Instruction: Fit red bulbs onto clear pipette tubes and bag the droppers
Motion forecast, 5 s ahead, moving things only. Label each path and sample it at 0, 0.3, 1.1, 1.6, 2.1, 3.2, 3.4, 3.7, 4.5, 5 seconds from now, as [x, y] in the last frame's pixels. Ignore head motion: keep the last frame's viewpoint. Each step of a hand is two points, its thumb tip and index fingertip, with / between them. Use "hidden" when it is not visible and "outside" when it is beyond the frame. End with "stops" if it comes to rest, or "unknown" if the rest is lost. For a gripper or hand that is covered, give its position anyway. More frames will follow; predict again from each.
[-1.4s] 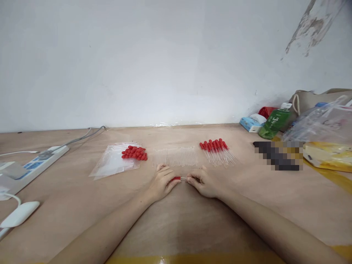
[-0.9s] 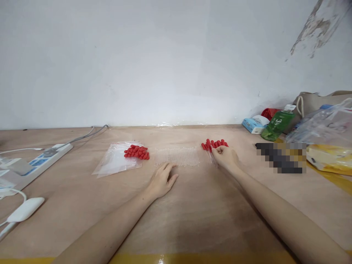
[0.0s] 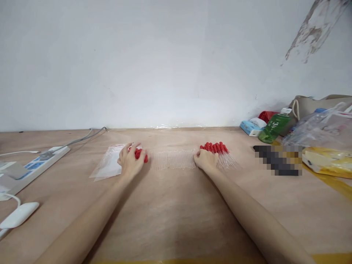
stack of clear zip bags: [110, 162] [111, 161] [128, 159] stops
red rubber bulb: hidden hidden [160, 146] [161, 144] [162, 140] [173, 176] [174, 177] [177, 183] [176, 180] [199, 146]
clear pipette tube: hidden hidden hidden hidden [202, 152] [182, 176] [183, 177] [185, 182] [183, 180] [205, 153]
left hand: [146, 150]/[143, 145] [143, 148]/[143, 147] [157, 149]/[158, 149] [163, 148]/[160, 147] [163, 143]/[161, 136] [176, 177]/[179, 177] [176, 177]/[179, 179] [178, 183]/[181, 185] [176, 182]/[181, 182] [174, 178]/[177, 173]
right hand: [197, 154]/[198, 156] [198, 155]/[199, 156] [202, 155]/[204, 160] [202, 150]/[204, 157] [203, 149]/[203, 147] [186, 181]/[183, 180] [188, 179]/[185, 181] [190, 181]/[188, 184] [185, 180]/[187, 187] [202, 151]/[206, 161]

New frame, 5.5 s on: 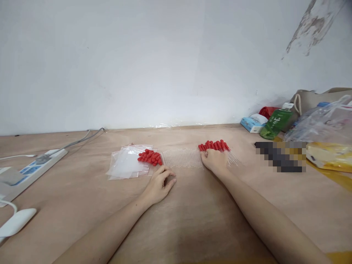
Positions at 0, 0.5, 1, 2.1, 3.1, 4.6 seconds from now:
red rubber bulb: hidden hidden [153, 158] [172, 176] [173, 179] [206, 148]
clear pipette tube: hidden hidden [200, 154] [191, 171] [184, 180] hidden
left hand: [174, 179]/[177, 177] [157, 161]/[156, 161] [154, 159]/[155, 156] [175, 180]/[172, 178] [177, 181]/[179, 180] [174, 180]/[178, 175]
right hand: [203, 152]/[207, 158] [202, 156]/[205, 160] [201, 153]/[205, 155] [197, 175]/[192, 173] [190, 183]/[187, 185] [207, 150]/[210, 157]

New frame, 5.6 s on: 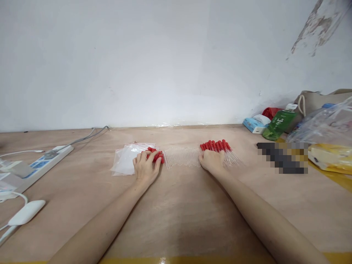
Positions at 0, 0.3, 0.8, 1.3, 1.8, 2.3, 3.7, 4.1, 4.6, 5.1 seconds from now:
red rubber bulb: hidden [158, 154] [171, 165] [176, 178] [176, 175] [179, 181] [204, 147] [202, 146] hidden hidden
clear pipette tube: hidden hidden [202, 154] [190, 174] [187, 176] [188, 180] [207, 153] hidden hidden hidden
left hand: [160, 158]/[158, 152] [160, 158]/[163, 154] [165, 170]/[172, 164] [178, 179]/[180, 178] [179, 177]/[181, 176] [181, 183]/[184, 183] [176, 177]/[177, 178] [177, 177]/[176, 179] [173, 171]/[171, 174] [160, 158]/[160, 154]
right hand: [203, 155]/[206, 159] [203, 154]/[206, 158] [203, 152]/[203, 155] [198, 176]/[193, 175] [195, 178]/[191, 178] [195, 179]/[191, 181] [207, 151]/[210, 157] [199, 152]/[204, 157] [202, 151]/[204, 154] [203, 154]/[206, 158]

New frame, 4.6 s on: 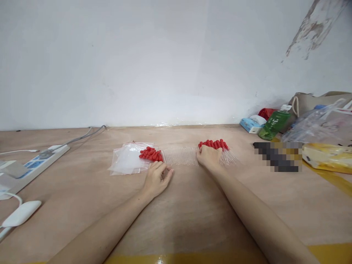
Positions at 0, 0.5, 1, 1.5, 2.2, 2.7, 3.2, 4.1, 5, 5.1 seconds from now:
red rubber bulb: hidden hidden hidden [165, 150] [175, 173] [172, 172] [176, 183] [198, 145] stops
clear pipette tube: hidden hidden hidden [199, 150] [188, 173] [184, 175] [187, 181] [204, 155] hidden hidden
left hand: [172, 170]/[170, 173] [159, 157]/[159, 153] [158, 151]/[159, 151] [163, 154]/[165, 153] [177, 175]/[178, 175] [177, 175]/[179, 175] [181, 185]/[182, 185] [174, 176]/[178, 168] [174, 177]/[177, 174] [175, 177]/[177, 174]
right hand: [200, 151]/[202, 154] [201, 153]/[204, 157] [201, 154]/[204, 157] [202, 149]/[205, 152] [194, 174]/[190, 175] [189, 180]/[186, 181] [192, 181]/[190, 184] [203, 156]/[205, 161] [207, 149]/[211, 158] [208, 151]/[213, 159]

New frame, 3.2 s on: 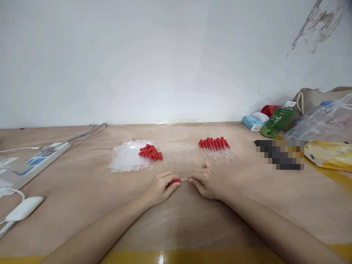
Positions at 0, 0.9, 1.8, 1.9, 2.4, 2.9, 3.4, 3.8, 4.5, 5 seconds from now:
red rubber bulb: [175, 180] [198, 143] [200, 145] [200, 145] hidden hidden hidden hidden hidden hidden
clear pipette tube: [185, 179] [204, 153] hidden hidden hidden hidden hidden hidden hidden hidden
red rubber bulb: hidden hidden hidden hidden hidden hidden [156, 154] [156, 156] [171, 173] [173, 170]
clear pipette tube: hidden hidden hidden hidden hidden hidden [196, 151] [202, 152] [191, 162] [184, 171]
left hand: [179, 183]/[181, 183] [173, 174]/[177, 165] [173, 175]/[176, 172] [174, 174]/[176, 172] [169, 170]/[171, 168] [161, 162]/[158, 160] [158, 157]/[161, 154] [156, 157]/[158, 154] [174, 175]/[171, 174] [175, 172]/[177, 170]
right hand: [191, 179]/[189, 182] [203, 154]/[204, 159] [207, 147]/[211, 156] [208, 149]/[213, 157] [200, 153]/[203, 157] [199, 155]/[202, 159] [201, 155]/[203, 156] [206, 154]/[206, 156] [198, 165]/[196, 168] [191, 174]/[190, 177]

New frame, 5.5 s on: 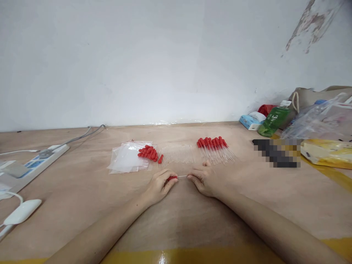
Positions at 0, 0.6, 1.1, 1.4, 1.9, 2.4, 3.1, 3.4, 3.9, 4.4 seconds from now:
red rubber bulb: [173, 177] [178, 165] [195, 145] stops
clear pipette tube: [184, 176] [188, 170] hidden hidden hidden hidden hidden hidden hidden hidden
red rubber bulb: [161, 158] [161, 158] [160, 159] [161, 157] [172, 177] [171, 169] [171, 170] [173, 175] [174, 179] [180, 164]
clear pipette tube: hidden hidden hidden hidden [192, 150] [185, 168] [183, 172] [184, 174] [185, 178] [190, 170]
left hand: [176, 179]/[178, 179] [170, 170]/[168, 161] [162, 161]/[159, 159] [161, 159]/[160, 159] [174, 179]/[172, 178] [173, 170]/[176, 170] [174, 172]/[177, 171] [178, 175]/[180, 176] [179, 180]/[181, 181] [177, 175]/[177, 161]
right hand: [190, 176]/[188, 179] [192, 171]/[191, 174] [200, 149]/[202, 155] [196, 149]/[199, 153] [196, 151]/[198, 153] [197, 173]/[188, 169] [191, 175]/[183, 172] [191, 175]/[184, 174] [188, 178]/[182, 179] [194, 170]/[192, 173]

